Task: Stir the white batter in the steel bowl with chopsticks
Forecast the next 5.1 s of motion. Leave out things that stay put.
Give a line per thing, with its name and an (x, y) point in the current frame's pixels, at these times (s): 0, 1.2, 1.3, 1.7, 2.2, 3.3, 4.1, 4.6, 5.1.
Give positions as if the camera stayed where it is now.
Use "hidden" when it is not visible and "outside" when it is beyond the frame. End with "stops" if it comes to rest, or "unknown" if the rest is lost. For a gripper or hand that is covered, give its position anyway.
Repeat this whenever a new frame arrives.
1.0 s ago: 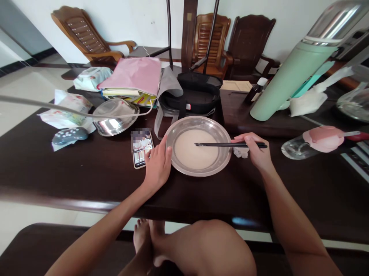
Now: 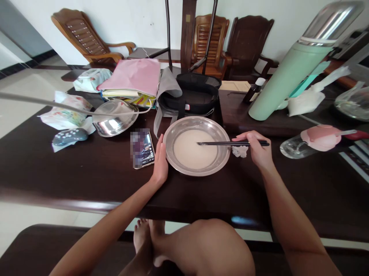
pair of black chopsticks: (233, 143) (230, 148) (225, 147) (228, 146) (233, 150) (229, 148) (229, 144) (233, 146) (228, 145)

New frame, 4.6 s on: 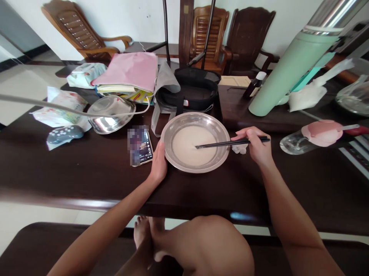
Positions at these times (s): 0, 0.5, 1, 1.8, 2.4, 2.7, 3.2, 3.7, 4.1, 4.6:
pair of black chopsticks: (232, 143) (227, 141) (233, 143) (226, 145) (232, 145) (234, 143) (225, 144) (232, 140) (233, 144) (224, 144)

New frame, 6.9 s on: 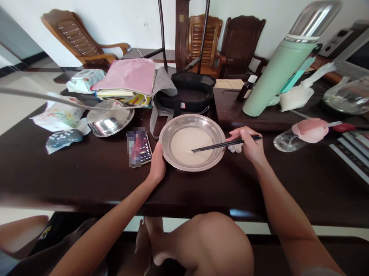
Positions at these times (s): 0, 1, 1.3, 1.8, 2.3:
pair of black chopsticks: (227, 143) (228, 142) (227, 141) (219, 143) (227, 140)

